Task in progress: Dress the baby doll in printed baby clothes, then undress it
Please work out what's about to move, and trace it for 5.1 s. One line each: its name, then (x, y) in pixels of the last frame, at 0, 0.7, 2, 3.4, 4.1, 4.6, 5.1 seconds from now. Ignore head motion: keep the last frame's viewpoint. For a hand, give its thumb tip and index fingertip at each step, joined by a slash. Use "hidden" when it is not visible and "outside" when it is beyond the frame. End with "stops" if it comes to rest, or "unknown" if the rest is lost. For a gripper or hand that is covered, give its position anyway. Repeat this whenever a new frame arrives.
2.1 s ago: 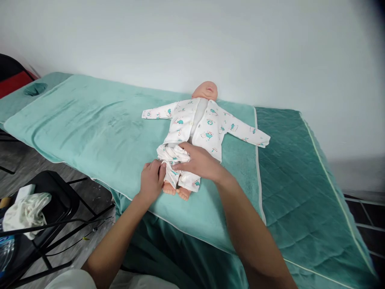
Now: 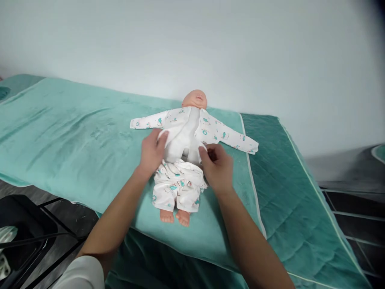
white printed baby pants: (178, 185) (178, 185) (178, 181) (182, 169) stops
white printed baby shirt: (191, 131) (189, 138) (189, 133) stops
left hand: (165, 132)/(165, 140) (135, 146)/(135, 144) (164, 162)/(157, 165) (168, 144)/(166, 143) (165, 136)/(159, 136) (166, 137)/(162, 135) (172, 143)/(172, 139)
right hand: (201, 147)/(203, 151) (245, 172)/(250, 174) (195, 160)/(194, 164) (208, 151)/(210, 151) (203, 164)/(207, 157) (205, 150)/(208, 149) (198, 149)/(204, 142)

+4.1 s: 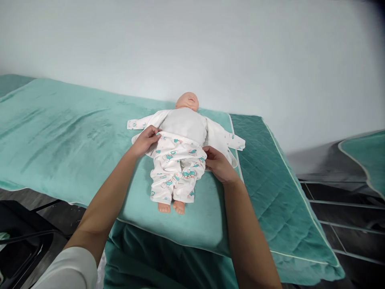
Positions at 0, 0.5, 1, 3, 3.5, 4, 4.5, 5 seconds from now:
left hand: (162, 136)/(156, 135) (163, 136)/(159, 134) (169, 142)/(168, 138) (170, 141)/(173, 137) (169, 142)/(168, 139) (165, 145)/(165, 140) (163, 135)/(162, 133) (176, 140)/(175, 135)
right hand: (198, 160)/(200, 154) (198, 148)/(202, 146) (192, 147)/(198, 141) (192, 155)/(190, 149) unknown

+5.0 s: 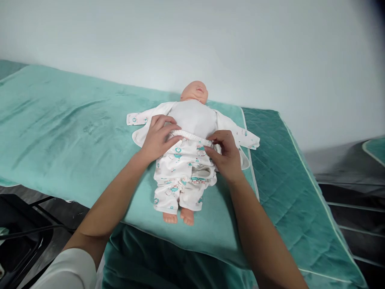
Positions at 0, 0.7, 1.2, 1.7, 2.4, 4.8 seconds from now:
white printed baby pants: (183, 169) (184, 159) (183, 159) (185, 160) stops
left hand: (182, 137)/(181, 131) (180, 111)/(176, 112) (168, 109)/(164, 112) (169, 118)/(166, 120) (169, 130)/(172, 124) (172, 122)/(177, 117)
right hand: (203, 146)/(208, 141) (204, 126)/(213, 135) (209, 123)/(212, 132) (213, 121)/(218, 123) (206, 136)/(206, 131) (204, 130)/(202, 126)

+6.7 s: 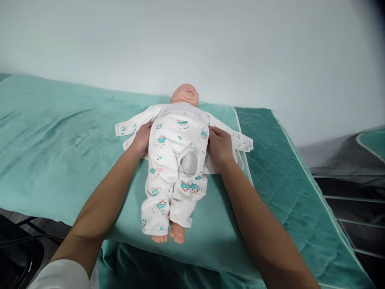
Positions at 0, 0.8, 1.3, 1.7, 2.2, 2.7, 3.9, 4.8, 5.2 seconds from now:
white printed baby pants: (176, 166) (175, 170) (173, 168) (173, 167) (171, 166) (171, 171) (170, 167) (167, 171) (167, 171)
left hand: (164, 127)/(165, 126) (170, 115)/(171, 114) (163, 109)/(158, 113) (163, 114)/(163, 112) (157, 119)/(160, 117) (155, 121)/(158, 119) (139, 228)/(141, 223) (129, 228)/(132, 223) (139, 244)/(146, 247)

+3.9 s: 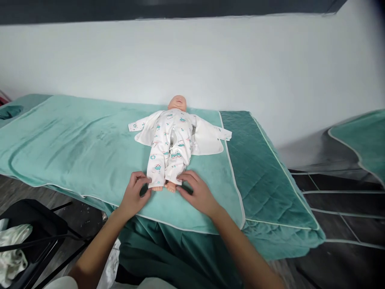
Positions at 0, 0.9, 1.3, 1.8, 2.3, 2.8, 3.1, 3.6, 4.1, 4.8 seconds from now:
left hand: (148, 187)/(150, 181) (142, 186)/(144, 181) (149, 187)/(154, 185) (150, 189)/(153, 181) (153, 193)/(161, 187) (145, 182)/(148, 178) (152, 152)/(157, 145) (158, 152)/(163, 150) (165, 149)/(165, 144) (155, 155)/(155, 158)
right hand: (180, 185)/(178, 180) (175, 191)/(173, 193) (169, 188)/(173, 192) (166, 189)/(167, 191) (174, 196)/(176, 198) (194, 162)/(191, 159) (187, 154)/(182, 148) (186, 158)/(178, 153) (180, 155)/(179, 148) (181, 159)/(180, 157)

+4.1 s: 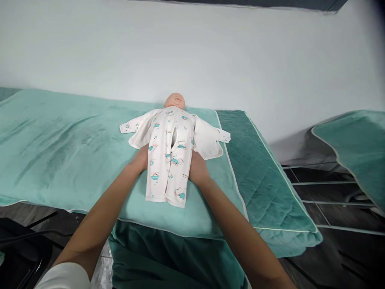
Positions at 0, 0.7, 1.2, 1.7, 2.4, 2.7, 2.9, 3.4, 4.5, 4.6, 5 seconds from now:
left hand: (162, 155)/(162, 149) (151, 162)/(151, 165) (137, 148)/(138, 147) (132, 144)/(126, 141) (156, 137)/(155, 141) (162, 130)/(165, 131) (164, 116)/(169, 112) (174, 110)/(175, 112) (175, 110)/(176, 109) (174, 112)/(176, 109) (171, 114)/(176, 111)
right hand: (179, 161)/(177, 153) (181, 165)/(179, 163) (215, 151)/(221, 148) (189, 142)/(191, 143) (182, 110)/(185, 115) (178, 115)/(182, 117) (182, 115)/(182, 118) (180, 110)/(177, 112) (175, 115)/(173, 110) (174, 115)/(173, 111) (179, 115)/(179, 113)

